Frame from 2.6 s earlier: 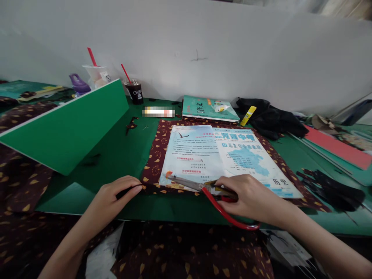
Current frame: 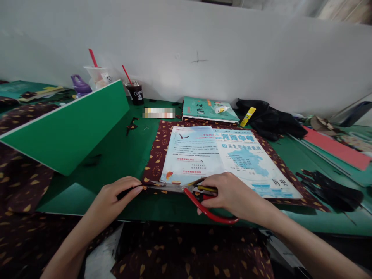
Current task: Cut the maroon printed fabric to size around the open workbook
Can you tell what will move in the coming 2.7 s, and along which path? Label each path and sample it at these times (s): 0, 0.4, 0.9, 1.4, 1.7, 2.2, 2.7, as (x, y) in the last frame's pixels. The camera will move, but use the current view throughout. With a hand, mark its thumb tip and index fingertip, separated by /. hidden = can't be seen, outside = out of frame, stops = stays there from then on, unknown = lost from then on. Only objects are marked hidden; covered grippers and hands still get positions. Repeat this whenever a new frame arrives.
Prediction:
red-handled scissors: (187, 189) (187, 189) (192, 180) (178, 188) (176, 188) stops
right hand: (201, 201)/(208, 202) (199, 203)/(207, 202) (199, 220)/(198, 181) (186, 222)/(188, 195) (183, 219)/(197, 199) (183, 215)/(201, 200) (183, 209)/(201, 200)

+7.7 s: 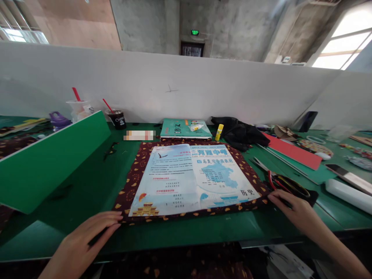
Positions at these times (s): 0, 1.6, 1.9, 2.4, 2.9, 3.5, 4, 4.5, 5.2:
maroon printed fabric piece: (133, 180) (131, 186) (131, 186) (131, 186) (139, 166) (140, 163) (142, 159) stops
right hand: (268, 198)/(269, 201) (284, 202)/(276, 192) (215, 154)/(213, 147) (217, 146)/(215, 143) (214, 144)/(212, 143) (227, 145)/(226, 149) (230, 143)/(232, 145) (234, 148)/(236, 151) (237, 147)/(237, 149)

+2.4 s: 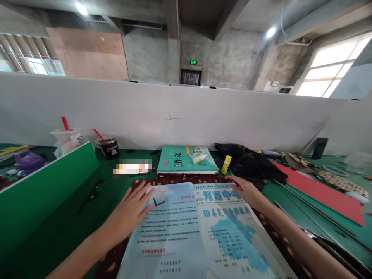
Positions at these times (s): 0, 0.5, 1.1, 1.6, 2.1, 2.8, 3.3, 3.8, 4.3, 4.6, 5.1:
maroon printed fabric piece: (115, 257) (127, 224) (130, 221) (133, 214) (134, 213) (134, 212) (133, 214) (133, 216) (131, 235) (129, 266) outside
left hand: (153, 205)/(156, 190) (154, 182)/(153, 182) (147, 187)/(149, 191) (146, 187)/(147, 188) (145, 188)/(147, 188) (145, 189)/(146, 188) (143, 187)/(146, 187) (144, 183)/(148, 179) outside outside outside
right hand: (229, 184)/(225, 178) (223, 179)/(220, 177) (240, 182)/(239, 187) (243, 179)/(246, 182) (248, 185)/(251, 190) (252, 184)/(252, 186) (255, 189)/(253, 193) (250, 182)/(255, 186) (242, 185)/(244, 184) (246, 182)/(243, 169) (226, 180)/(224, 173)

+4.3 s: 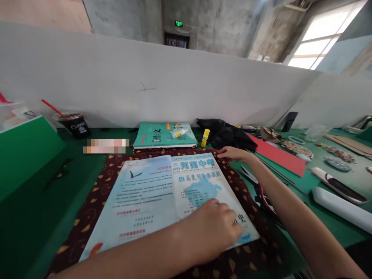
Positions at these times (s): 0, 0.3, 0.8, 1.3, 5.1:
maroon printed fabric piece: (93, 205) (84, 220) (83, 228) (85, 228) (110, 174)
left hand: (232, 235)/(233, 234) (273, 233)/(276, 233) (279, 254)/(270, 255) (279, 275)/(264, 276) (120, 211)/(128, 189)
right hand: (216, 156)/(218, 156) (219, 154)/(218, 143) (201, 153)/(201, 147) (198, 159)/(200, 153) (217, 168)/(215, 160)

